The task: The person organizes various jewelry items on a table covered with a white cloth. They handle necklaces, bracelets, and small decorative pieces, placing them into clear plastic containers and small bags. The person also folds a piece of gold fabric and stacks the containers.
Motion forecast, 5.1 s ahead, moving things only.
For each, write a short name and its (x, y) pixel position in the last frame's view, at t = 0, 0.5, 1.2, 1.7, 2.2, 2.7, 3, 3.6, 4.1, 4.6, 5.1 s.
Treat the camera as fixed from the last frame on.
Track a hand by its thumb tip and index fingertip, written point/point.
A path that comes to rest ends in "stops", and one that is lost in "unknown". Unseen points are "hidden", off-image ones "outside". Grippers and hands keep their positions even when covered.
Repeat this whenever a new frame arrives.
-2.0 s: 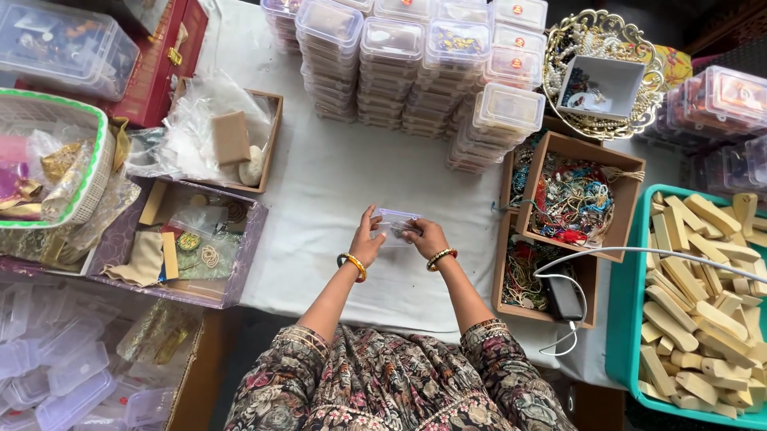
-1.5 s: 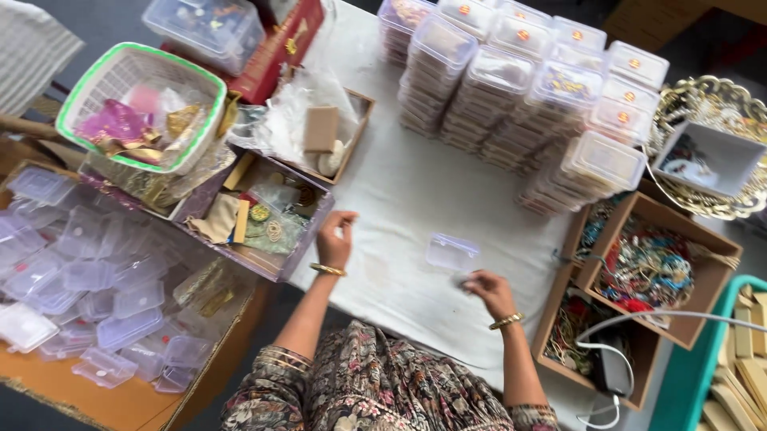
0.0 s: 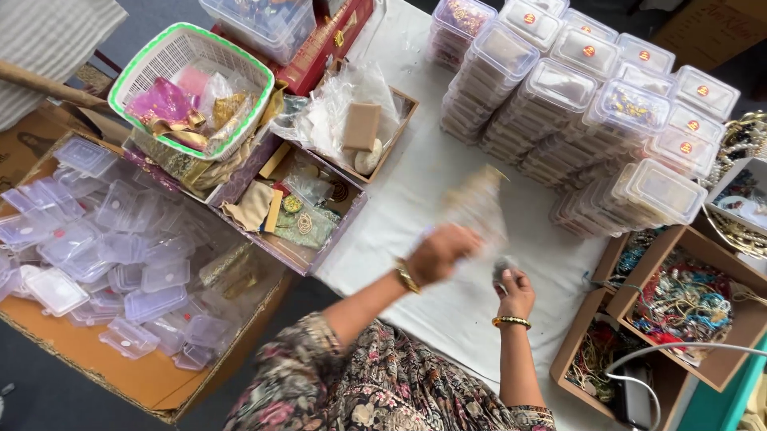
small clear packet of jewelry: (503, 271) (543, 318) (522, 315) (515, 315) (501, 304) hidden hidden hidden hidden hidden hidden
gold patterned fabric pouch: (476, 212) (474, 291) (470, 277) (467, 280) (471, 274) (476, 271) (482, 271) (489, 276) (483, 274) (490, 281) (476, 288)
left hand: (463, 247)/(468, 247) (450, 267)/(454, 264) (504, 326)/(501, 298) (491, 306)/(488, 301) (495, 296)/(492, 292) (498, 306)/(500, 301) (485, 311)/(494, 298) (454, 328)/(471, 303) (452, 327)/(470, 304) (443, 270)/(463, 264) (441, 284)/(444, 284)
right hand: (509, 271)/(509, 270) (548, 316)/(550, 317) (526, 319)/(525, 315) (519, 317)/(519, 312) (506, 303)/(506, 297) (495, 296)/(497, 291) (498, 301)/(499, 293) (477, 308)/(484, 289) (471, 301)/(478, 281) (497, 321)/(514, 306) (485, 330)/(490, 302)

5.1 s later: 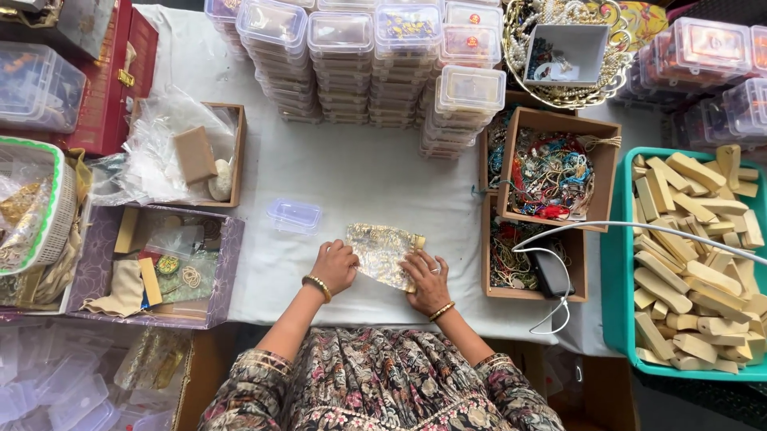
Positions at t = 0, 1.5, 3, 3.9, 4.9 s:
small clear plastic container: (294, 217) (294, 217) (306, 222) (360, 241) (378, 248)
gold patterned fabric pouch: (385, 254) (380, 243) (374, 251) (370, 247) (380, 252)
left hand: (352, 266)/(355, 265) (372, 261)/(385, 241) (293, 222)/(301, 205) (346, 237)/(335, 226) (373, 273)/(376, 249)
right hand: (410, 287)/(401, 261) (398, 245)/(407, 245) (381, 250)/(384, 244) (378, 248)/(385, 233) (391, 245)/(398, 242)

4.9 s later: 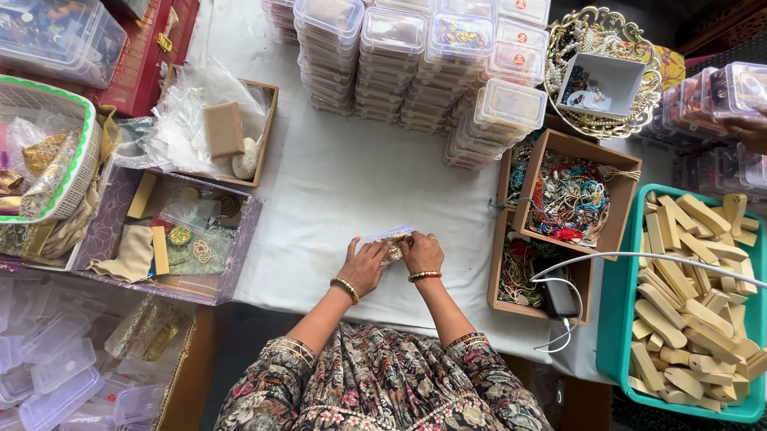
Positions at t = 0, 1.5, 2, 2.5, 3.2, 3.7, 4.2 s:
left hand: (381, 268)/(387, 245) (383, 271)/(389, 246) (391, 263)/(392, 247) (389, 256)/(392, 249) (380, 258)/(376, 252) (381, 268)/(395, 255) (387, 265)/(396, 259)
right hand: (402, 243)/(410, 241) (407, 246)/(409, 244) (411, 250)/(405, 246) (411, 255)/(404, 245) (402, 248)/(402, 244) (406, 254)/(403, 248) (407, 258)/(407, 251)

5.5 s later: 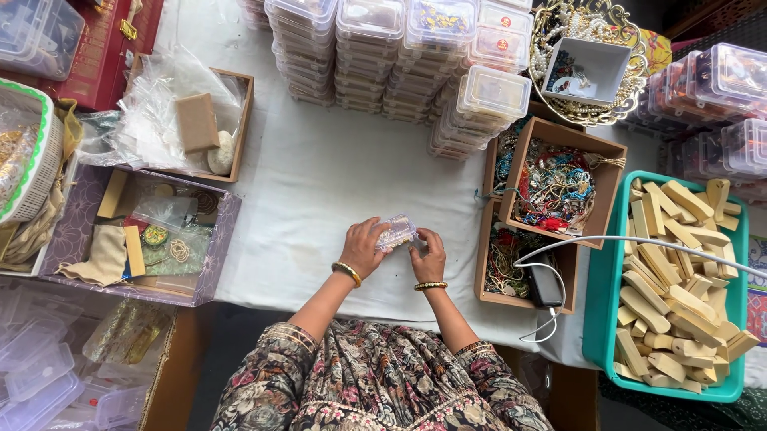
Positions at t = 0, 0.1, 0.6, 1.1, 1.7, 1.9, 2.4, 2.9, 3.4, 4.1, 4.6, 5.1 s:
small clear plastic container: (393, 233) (391, 234) (381, 230) (377, 227) (378, 223) (378, 226) (381, 224) (379, 226) stops
left hand: (388, 249)/(386, 224) (383, 238)/(381, 220) (364, 220)/(350, 224) (375, 233)/(371, 214) (371, 234)/(375, 233) (371, 244)/(379, 237) (382, 248)/(388, 239) (380, 257)/(382, 244) (370, 244)/(374, 233) (390, 258)/(391, 237) (380, 254)/(389, 236) (379, 253)/(383, 221)
right hand: (411, 246)/(416, 229) (411, 247)/(414, 229) (398, 235)/(400, 223) (397, 230)/(396, 225) (402, 227)/(396, 221) (404, 224)/(395, 223) (414, 244)/(400, 235) (418, 247)/(401, 235) (424, 244)/(408, 224) (432, 249)/(421, 231) (406, 242)/(398, 222) (405, 238)/(394, 221)

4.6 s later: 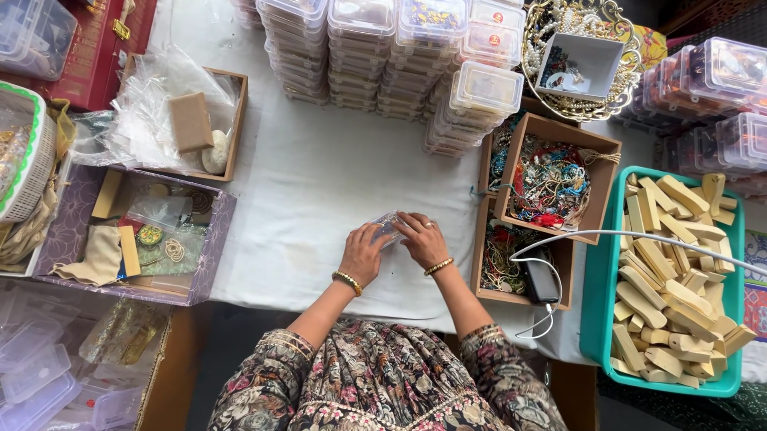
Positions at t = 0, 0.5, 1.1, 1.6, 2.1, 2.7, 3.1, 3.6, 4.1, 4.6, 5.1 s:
small clear plastic container: (383, 230) (379, 229) (436, 123) (511, 25) (500, 31) stops
left hand: (378, 253)/(387, 235) (377, 251)/(380, 220) (426, 149)/(429, 94) (504, 64)/outside (406, 163)/(415, 157) (130, 218)/(132, 210) outside outside outside (326, 244)/(330, 230) (364, 292)/(369, 282)
right hand: (404, 240)/(396, 220) (403, 237)/(392, 220) (418, 249)/(427, 232) (415, 251)/(422, 234) (416, 250)/(423, 234) (393, 249)/(409, 225) (392, 245)/(403, 227) (400, 241)/(406, 229) (402, 241)/(405, 226) (557, 211)/(568, 203) (561, 199)/(561, 193)

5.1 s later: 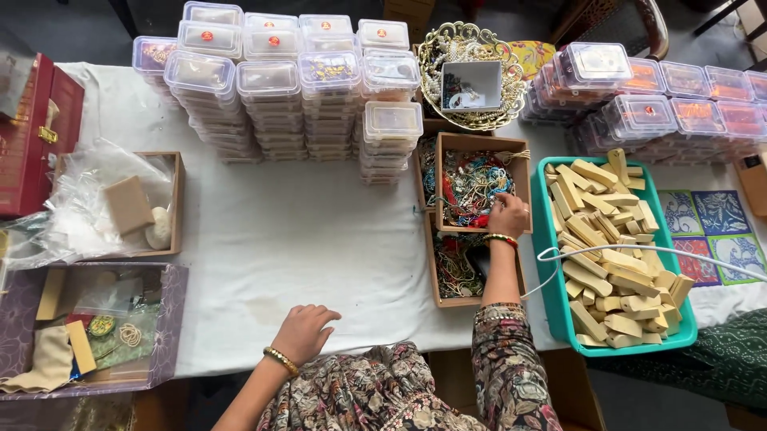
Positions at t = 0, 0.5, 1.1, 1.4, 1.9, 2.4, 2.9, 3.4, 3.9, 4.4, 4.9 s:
gold pendant necklace on a cord: hidden hidden (398, 255) (377, 278) (366, 276) (352, 281) (356, 279) (353, 287) (334, 273) (355, 289) (343, 282)
left hand: (334, 330)/(338, 319) (333, 338)/(337, 327) (393, 261)/(388, 231) (366, 268)/(381, 262) (357, 272)/(363, 257) (348, 275)/(357, 265) (348, 275)/(351, 276) (354, 292)/(359, 293) (327, 274)/(334, 268) (353, 294)/(357, 290) (339, 282)/(346, 284)
right hand: (497, 200)/(496, 195) (505, 166)/(505, 168) (421, 219)/(417, 219) (407, 226)/(405, 228) (392, 251)/(388, 235) (357, 284)/(356, 276) (358, 286)/(355, 274) (358, 285)/(356, 277) (348, 291)/(341, 284) (362, 283)/(359, 276) (376, 283)/(369, 264)

